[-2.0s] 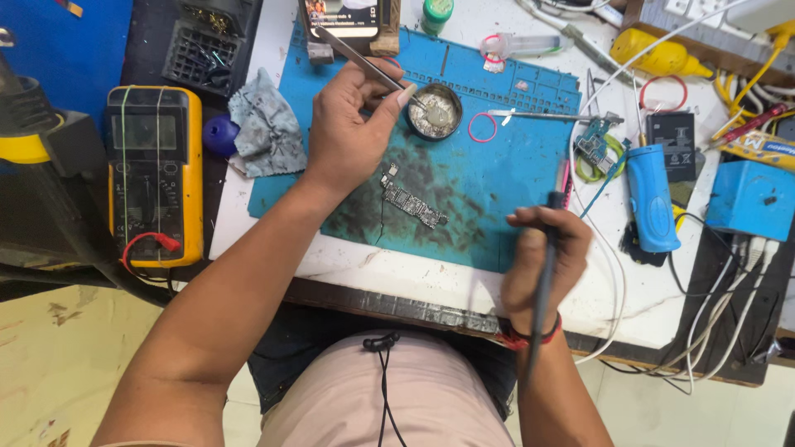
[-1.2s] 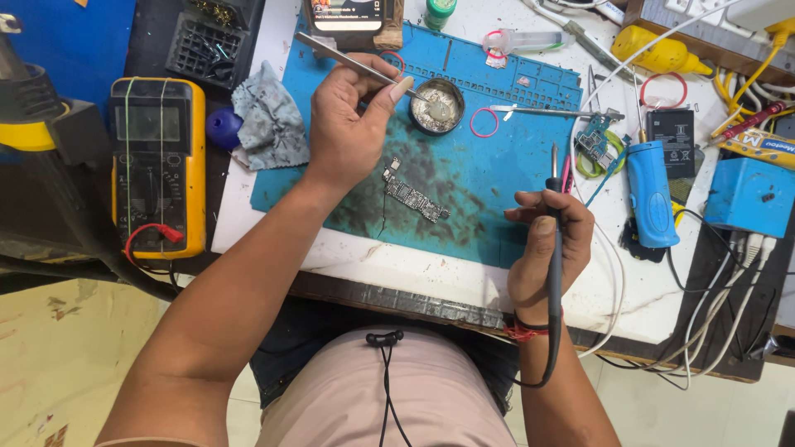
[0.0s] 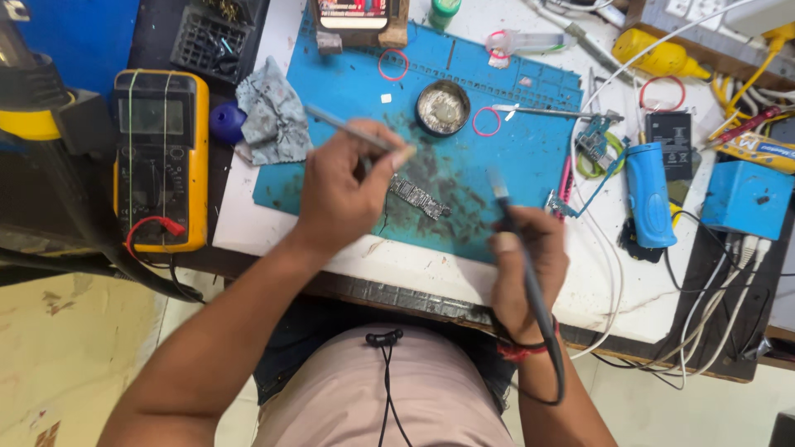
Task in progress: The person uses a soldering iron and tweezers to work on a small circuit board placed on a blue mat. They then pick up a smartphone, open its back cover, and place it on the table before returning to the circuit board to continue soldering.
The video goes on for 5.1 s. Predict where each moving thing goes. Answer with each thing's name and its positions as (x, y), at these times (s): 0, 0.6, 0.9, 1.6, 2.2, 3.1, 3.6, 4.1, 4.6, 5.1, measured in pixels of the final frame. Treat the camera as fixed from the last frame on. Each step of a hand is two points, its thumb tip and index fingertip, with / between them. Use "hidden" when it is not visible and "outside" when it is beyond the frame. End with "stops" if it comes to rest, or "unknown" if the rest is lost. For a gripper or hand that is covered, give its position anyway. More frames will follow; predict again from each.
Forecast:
metal tweezers: (360, 134) (358, 184) stops
dark grey soldering iron: (527, 267) (480, 269) stops
left hand: (398, 157)/(395, 148) (390, 192)/(391, 183) stops
right hand: (506, 238)/(514, 212) (444, 236)/(454, 231) stops

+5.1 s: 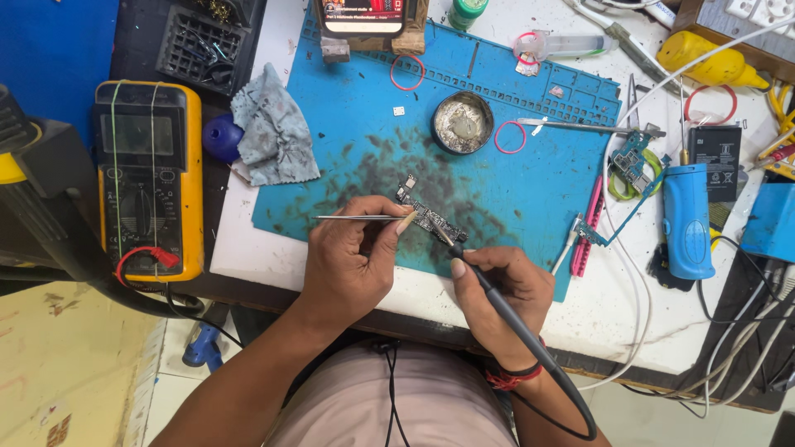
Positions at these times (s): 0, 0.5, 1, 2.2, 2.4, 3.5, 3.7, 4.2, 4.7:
metal tweezers: (366, 217) (366, 217) (366, 217) (351, 214) (351, 212) (363, 219) (370, 218) stops
dark grey soldering iron: (496, 298) (497, 298) (498, 301) (478, 269) (505, 263) (503, 306) stops
right hand: (460, 263)/(471, 258) (462, 262)/(472, 258) (461, 266)/(471, 262) (469, 244)/(459, 211) (476, 224)/(490, 201) (463, 271)/(473, 260) (456, 274)/(467, 268) stops

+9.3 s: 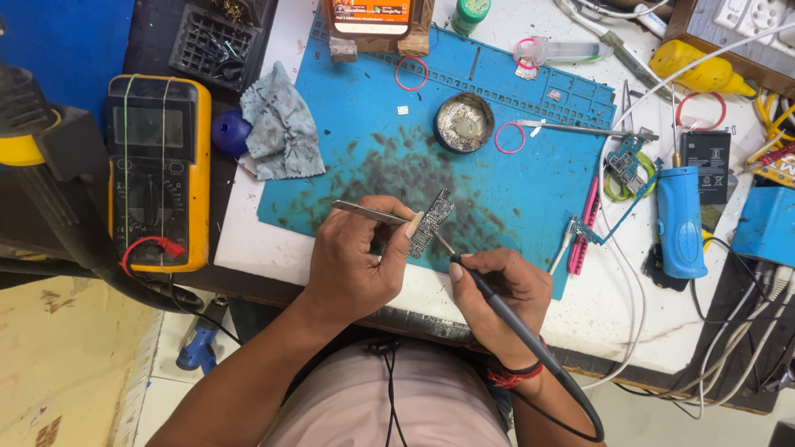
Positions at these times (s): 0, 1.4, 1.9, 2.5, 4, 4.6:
metal tweezers: (378, 216) (378, 216) (386, 204) (421, 244) (430, 98) (385, 126)
dark grey soldering iron: (497, 304) (498, 299) (513, 297) (524, 294) stops
left hand: (413, 225)/(407, 217) (415, 223)/(410, 219) (405, 227)/(399, 224) (420, 256)/(414, 234) (449, 105)/(454, 93) (417, 139)/(423, 129)
right hand: (456, 267)/(464, 264) (461, 262)/(470, 257) (476, 256)/(489, 249) (493, 251)/(506, 240) (484, 248)/(499, 239) (486, 251)/(501, 240)

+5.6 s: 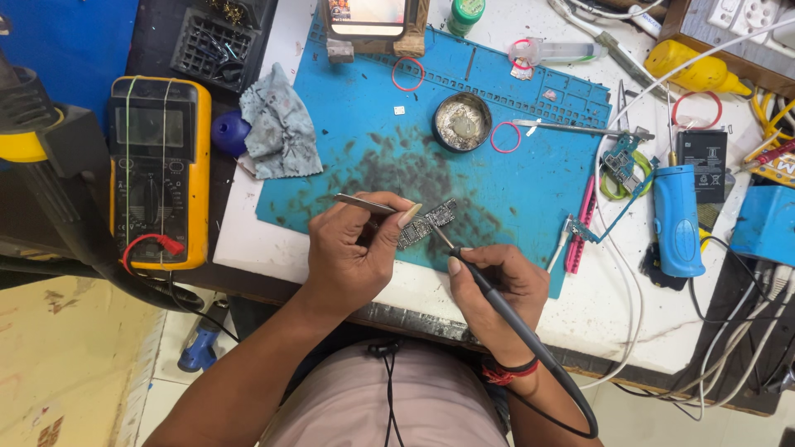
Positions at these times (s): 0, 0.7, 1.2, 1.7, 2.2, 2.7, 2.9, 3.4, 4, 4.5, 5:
metal tweezers: (376, 207) (374, 206) (376, 210) (373, 206) (376, 209) (373, 205) (373, 205) (375, 175) (334, 131) stops
left hand: (406, 212)/(407, 203) (405, 209)/(406, 200) (406, 215)/(409, 206) (404, 210)/(407, 202) (407, 215)/(410, 207) (404, 210)/(405, 201) (407, 211)/(407, 202) (379, 190)/(379, 153) (412, 242)/(406, 214) stops

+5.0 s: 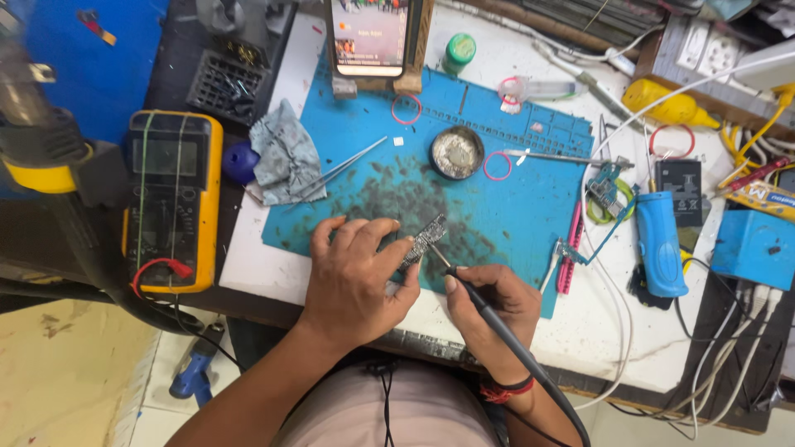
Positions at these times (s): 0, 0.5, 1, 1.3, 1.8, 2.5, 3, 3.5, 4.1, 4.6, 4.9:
small narrow circuit board: (424, 240) (422, 244) (422, 243) (421, 242) (416, 245) (427, 260) (425, 252) stops

